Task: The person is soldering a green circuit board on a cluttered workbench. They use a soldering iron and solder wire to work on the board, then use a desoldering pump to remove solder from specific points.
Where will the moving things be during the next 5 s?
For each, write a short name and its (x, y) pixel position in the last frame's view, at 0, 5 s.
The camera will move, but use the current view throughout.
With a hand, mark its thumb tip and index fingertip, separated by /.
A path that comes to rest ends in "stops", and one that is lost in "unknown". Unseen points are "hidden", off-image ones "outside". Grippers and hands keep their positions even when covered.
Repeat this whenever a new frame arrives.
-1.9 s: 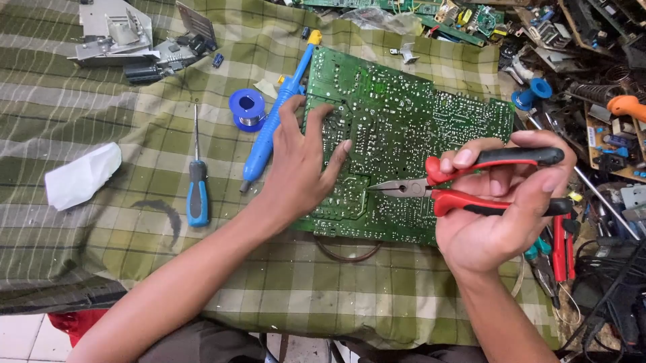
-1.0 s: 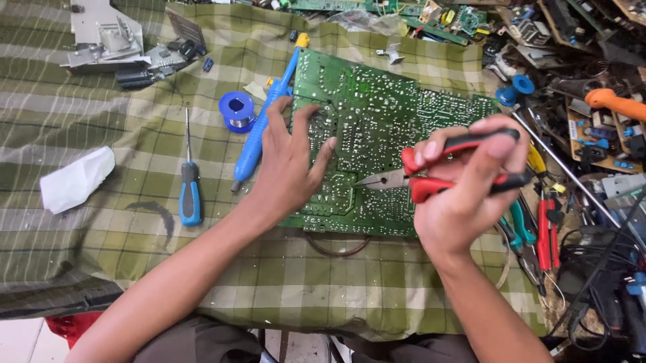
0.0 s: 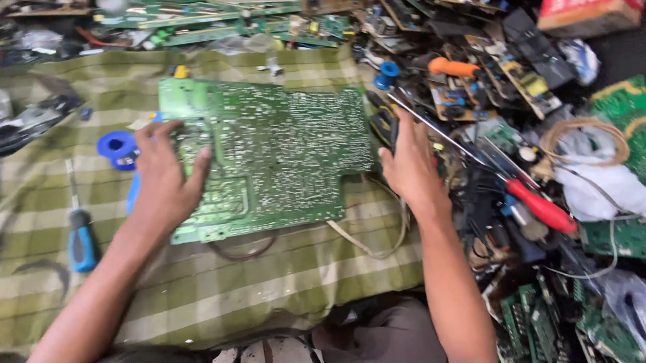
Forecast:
large green circuit board: (264, 157) (437, 160)
right hand: (383, 149)/(396, 107) (552, 242)/(594, 230)

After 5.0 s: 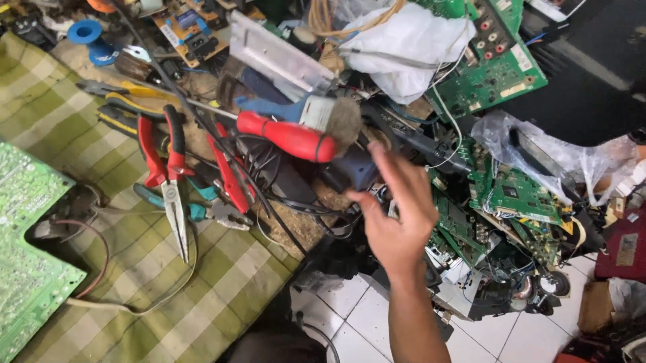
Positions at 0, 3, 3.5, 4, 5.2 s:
large green circuit board: (25, 242) hidden hidden outside outside
thin dark metal tool: hidden (238, 231) (214, 232) stops
right hand: (349, 190)/(380, 151) (228, 275)/(236, 247) (217, 268)/(223, 253) (218, 244)/(226, 228) outside

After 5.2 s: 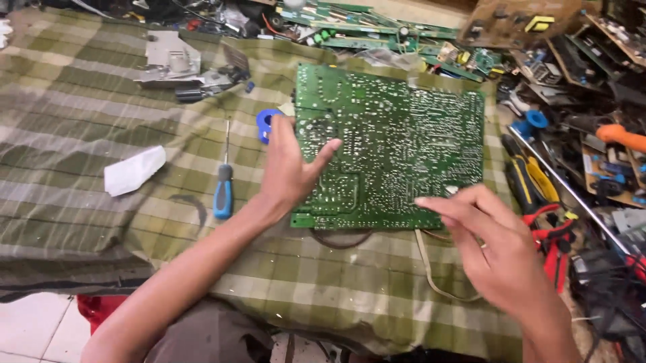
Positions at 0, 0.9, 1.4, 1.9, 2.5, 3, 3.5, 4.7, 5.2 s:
large green circuit board: (384, 149) (375, 122) (374, 122) (372, 122) stops
small thin metal blade: hidden (363, 177) (358, 168) (358, 169) (361, 161) (358, 158) (360, 158) (359, 163) (357, 170)
left hand: (336, 140)/(304, 127) (343, 127)/(304, 116) stops
right hand: (447, 220)/(422, 200) (373, 178)/(369, 174) (369, 166)/(365, 166) (369, 168)/(366, 169) (371, 165)/(369, 159) (369, 161)/(365, 154) (370, 159)/(366, 155) (369, 164)/(366, 159) (368, 170)/(364, 167)

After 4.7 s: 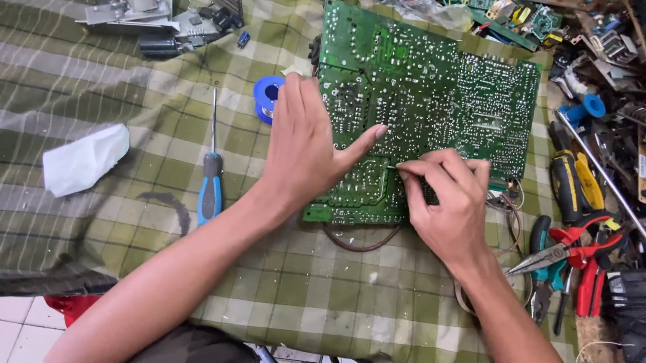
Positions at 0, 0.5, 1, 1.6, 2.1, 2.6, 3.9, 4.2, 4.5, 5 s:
right hand: (406, 170)/(403, 164) (404, 177)/(401, 175) (408, 174)/(402, 174) (408, 173)/(399, 173) (408, 176)/(403, 172) (409, 182)/(404, 181) (407, 189)/(401, 172) (400, 193)/(395, 176) stops

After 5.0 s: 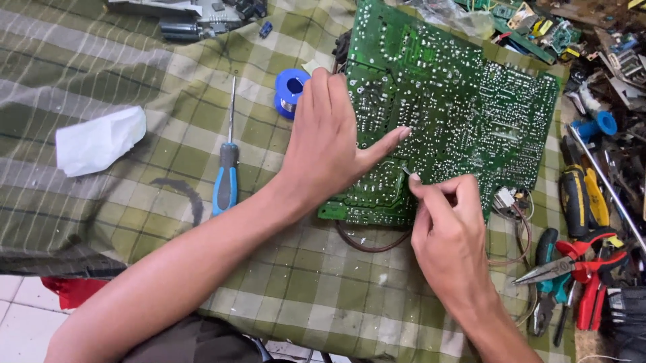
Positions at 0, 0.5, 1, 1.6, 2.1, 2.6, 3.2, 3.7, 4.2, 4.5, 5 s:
large green circuit board: (442, 124) (448, 126) (465, 134) (470, 147) (464, 140) stops
left hand: (408, 129)/(345, 104) (408, 130)/(347, 103) (408, 131)/(345, 104) (405, 142)/(343, 95) (405, 138)/(343, 93) (407, 136)/(343, 91) (406, 136)/(344, 91) (406, 128)/(346, 106) stops
right hand: (418, 197)/(415, 183) (418, 194)/(413, 182) (430, 196)/(420, 181) (430, 199)/(416, 195) (430, 195)/(414, 190) (433, 198)/(416, 193) (430, 198)/(416, 197) (427, 202)/(419, 194) (426, 198)/(422, 195) (429, 201)/(421, 196) (430, 202)/(423, 197)

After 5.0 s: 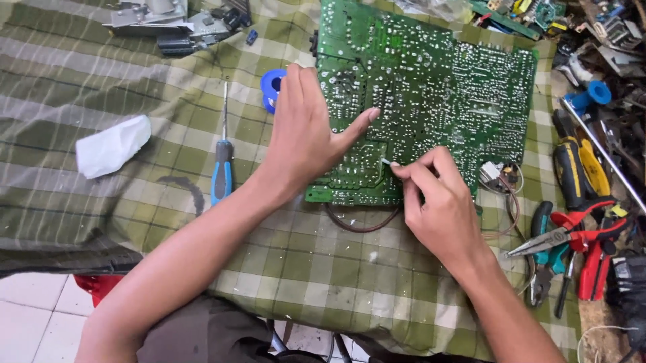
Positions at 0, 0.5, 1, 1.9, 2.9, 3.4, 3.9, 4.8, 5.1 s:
large green circuit board: (422, 109) (419, 110) (420, 112) (429, 131) stops
blue spool of solder wire: (272, 89) (272, 89) (272, 89) (272, 89) (263, 69) (407, 208) (382, 180) (337, 146) (338, 127)
small thin metal blade: (387, 161) (518, 138) hidden hidden hidden hidden hidden hidden hidden
left hand: (374, 107)/(321, 94) (375, 110)/(324, 93) (379, 117)/(314, 65) (349, 86)/(304, 50) (275, 72)/(278, 47) (426, 230)/(442, 191) (411, 206)/(419, 155) (350, 185)/(365, 121) (337, 168)/(370, 113)
right hand: (407, 176)/(399, 172) (534, 159)/(527, 144) (516, 130)/(541, 114) (540, 141)/(560, 127) (537, 161)/(537, 145) (436, 257)/(431, 254) outside unknown

